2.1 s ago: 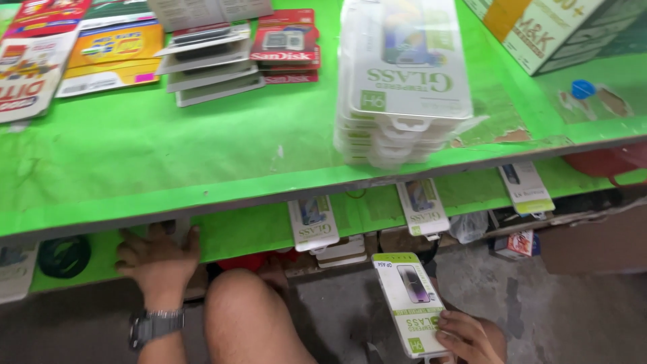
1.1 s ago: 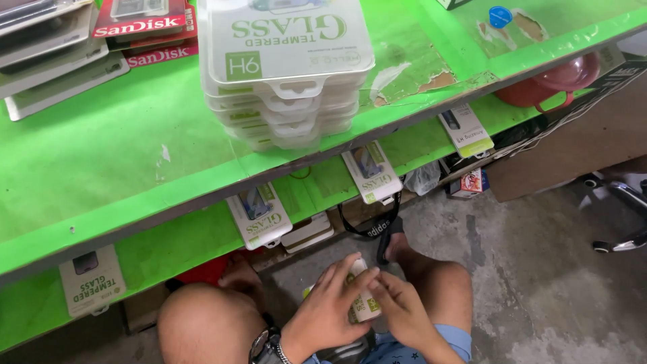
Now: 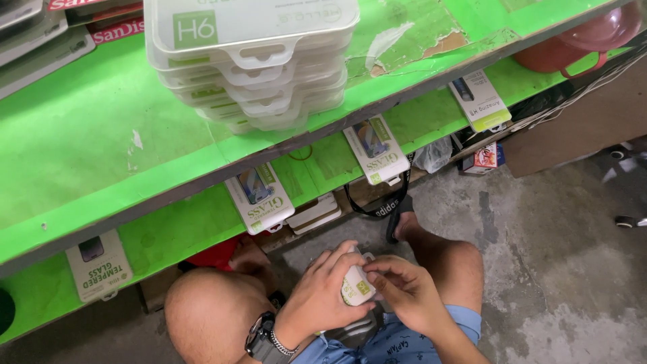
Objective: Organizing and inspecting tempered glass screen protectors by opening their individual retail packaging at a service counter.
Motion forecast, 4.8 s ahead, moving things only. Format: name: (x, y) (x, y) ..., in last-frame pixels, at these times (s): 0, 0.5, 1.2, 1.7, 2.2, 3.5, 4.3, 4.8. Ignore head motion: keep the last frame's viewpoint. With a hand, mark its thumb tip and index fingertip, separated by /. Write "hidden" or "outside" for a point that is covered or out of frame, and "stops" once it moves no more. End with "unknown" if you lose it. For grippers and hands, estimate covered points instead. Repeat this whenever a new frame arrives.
white and lime screen protector pack with purple phone picture: (352, 291) (334, 290) (332, 292) (325, 293) (315, 283) (312, 273) (345, 267) (361, 263)
clear glass screen protector with small tab: hidden hidden hidden hidden (372, 254) (384, 231) (374, 205) (388, 200)
left hand: (370, 309)/(362, 264) (363, 307)/(362, 264) (359, 306)/(358, 268) (354, 312)/(360, 269) (352, 300)/(345, 239) (344, 287)/(333, 221) (342, 264)/(334, 228) (347, 257)/(351, 239)
right hand: (371, 277)/(363, 271) (363, 278)/(358, 280) (370, 277)/(361, 272) (364, 275)/(364, 285) (386, 255)/(385, 259) (422, 235)/(422, 226) (386, 224)/(385, 222) (400, 210)/(406, 185)

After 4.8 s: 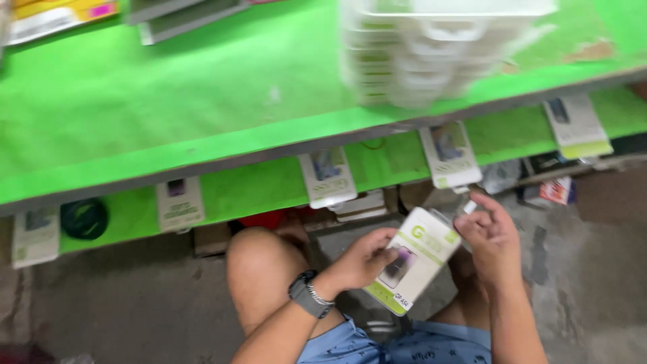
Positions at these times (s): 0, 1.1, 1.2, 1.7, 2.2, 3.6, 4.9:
white and lime screen protector pack with purple phone picture: (412, 261) (405, 262) (405, 263) (395, 249) (373, 264) (372, 247) (399, 287)
left hand: (399, 252)/(406, 236) (394, 245)/(406, 239) (394, 244)/(407, 239) (379, 233)/(385, 225) (399, 244)/(369, 204) (379, 224)/(346, 194) (396, 271)/(400, 260)
right hand: (461, 220)/(473, 197) (437, 240)/(434, 235) (438, 239)/(434, 236) (421, 244)/(416, 236) (385, 288)/(377, 278) (391, 300)/(385, 303) (411, 278)/(408, 278)

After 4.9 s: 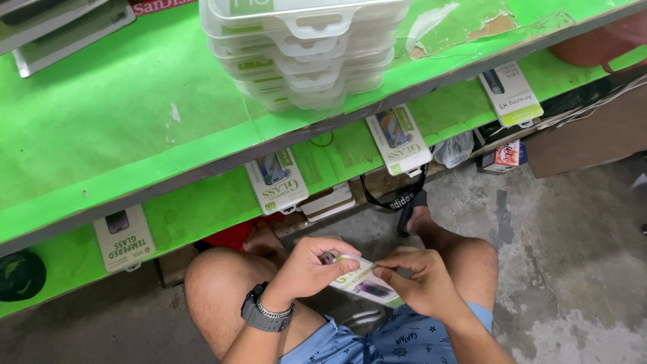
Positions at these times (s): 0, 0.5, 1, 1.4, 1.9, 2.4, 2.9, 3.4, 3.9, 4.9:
white and lime screen protector pack with purple phone picture: (364, 281) (371, 271) (348, 275) (93, 240) (117, 230) (120, 238) stops
white tempered glass pack with colorful phone picture: (308, 10) (308, 10) (308, 10) (308, 10) (308, 10) (308, 10) outside (442, 287) (386, 239) (367, 238)
left hand: (357, 265)/(361, 254) (347, 249)/(350, 244) (293, 267)/(299, 262) (83, 263)/(84, 271) (154, 233)/(98, 238) (224, 235)/(171, 217) (377, 256)/(372, 249) (361, 242)/(385, 247) (374, 254)/(374, 235) (384, 254)/(356, 196)
right hand: (374, 269)/(372, 269) (398, 267)/(393, 264) (415, 260)/(404, 255) (411, 252)/(398, 244) (409, 260)/(399, 250) (417, 242)/(410, 227) (407, 46)/(369, 25) (498, 296)/(501, 287) (425, 216)/(405, 210) (394, 230)/(387, 228)

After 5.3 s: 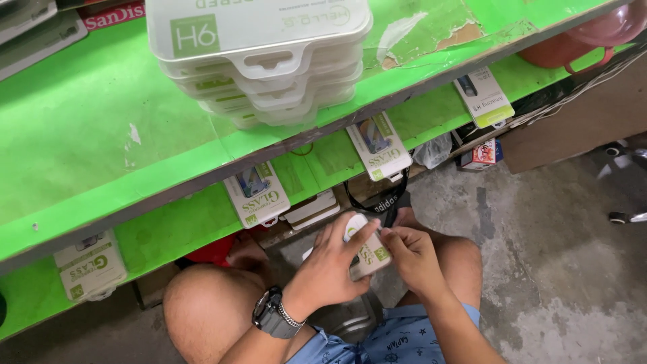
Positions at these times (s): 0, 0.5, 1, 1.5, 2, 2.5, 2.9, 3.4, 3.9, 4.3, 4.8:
white tempered glass pack with colorful phone picture: (356, 253) (347, 283) (328, 268) (321, 260) (347, 267) (347, 271) (328, 261) (340, 270) (340, 271) (340, 272) (334, 292)
clear glass screen protector with green and white tab: hidden hidden hidden (373, 239) (419, 202) (426, 201) (461, 213) (447, 236) (422, 235) (423, 231) (441, 221)
left hand: (366, 281)/(378, 224) (380, 279)/(364, 241) (358, 286)/(367, 252) (349, 278)/(359, 240) (361, 274)/(353, 241) (362, 276)/(356, 241) (359, 260)/(378, 246) (383, 268)/(391, 262) (383, 267)/(389, 261) (372, 275)/(387, 262) (335, 277)/(348, 239)
right hand: (384, 231)/(386, 254) (380, 237)/(376, 258) (366, 265)/(361, 269) (389, 248)/(386, 248) (482, 194)/(474, 188) (490, 194)/(487, 175) (452, 202)/(448, 169) (460, 194)/(399, 185) (451, 201)/(404, 175) (454, 198)/(403, 175) (449, 197)/(438, 180)

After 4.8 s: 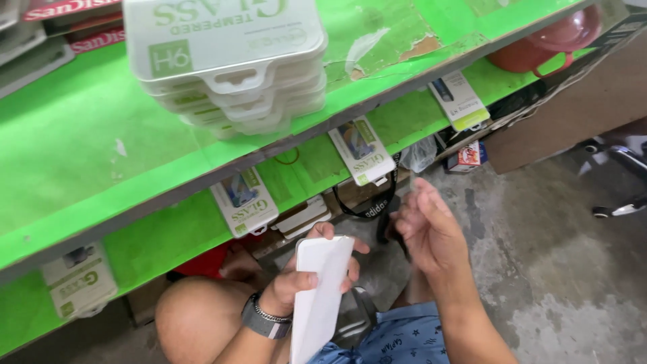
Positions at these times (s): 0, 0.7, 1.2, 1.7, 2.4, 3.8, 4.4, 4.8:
white tempered glass pack with colorful phone picture: (319, 296) (316, 254) (314, 256) (316, 266) (329, 277) (347, 229) (360, 217) (368, 213)
clear glass screen protector with green and white tab: (421, 222) (406, 221) (380, 225) (345, 233) hidden hidden hidden hidden
left hand: (318, 281)/(330, 244) (341, 267)/(335, 244) (348, 268)/(338, 238) (344, 272)/(337, 235) (346, 257)/(332, 224) (353, 258)/(319, 203) (320, 240)/(319, 222) (327, 239)/(326, 236)
right hand: (426, 199)/(416, 184) (453, 223)/(465, 226) (412, 220)/(420, 217) (354, 255)/(348, 244) (355, 240)/(356, 219) (376, 221)/(370, 229) (378, 237)/(375, 239) (410, 221)/(400, 221)

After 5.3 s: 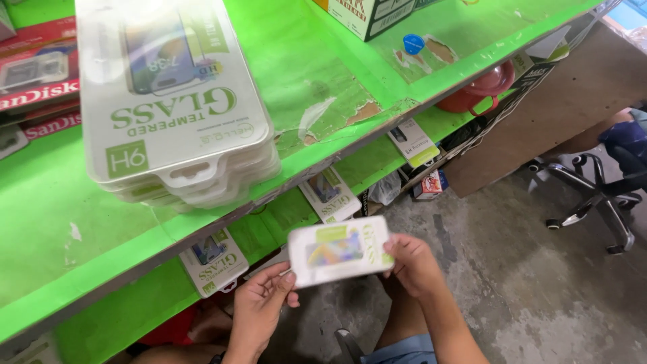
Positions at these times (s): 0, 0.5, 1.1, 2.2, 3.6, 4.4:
white tempered glass pack with colorful phone picture: (340, 251) (390, 149) (389, 151) (380, 159) stops
white tempered glass pack with colorful phone picture: (172, 76) (172, 76) (172, 76) (172, 76) (405, 287) (328, 329)
left hand: (291, 277)/(292, 264) (289, 274)/(294, 266) (292, 277)/(296, 270) (307, 280)/(311, 276) (283, 276)/(298, 271) (306, 304)/(326, 307)
right hand: (387, 243)/(380, 244) (397, 174)/(389, 180) (402, 168)/(398, 174) (360, 207)/(353, 216) (451, 277)/(461, 265) (350, 278)/(345, 270)

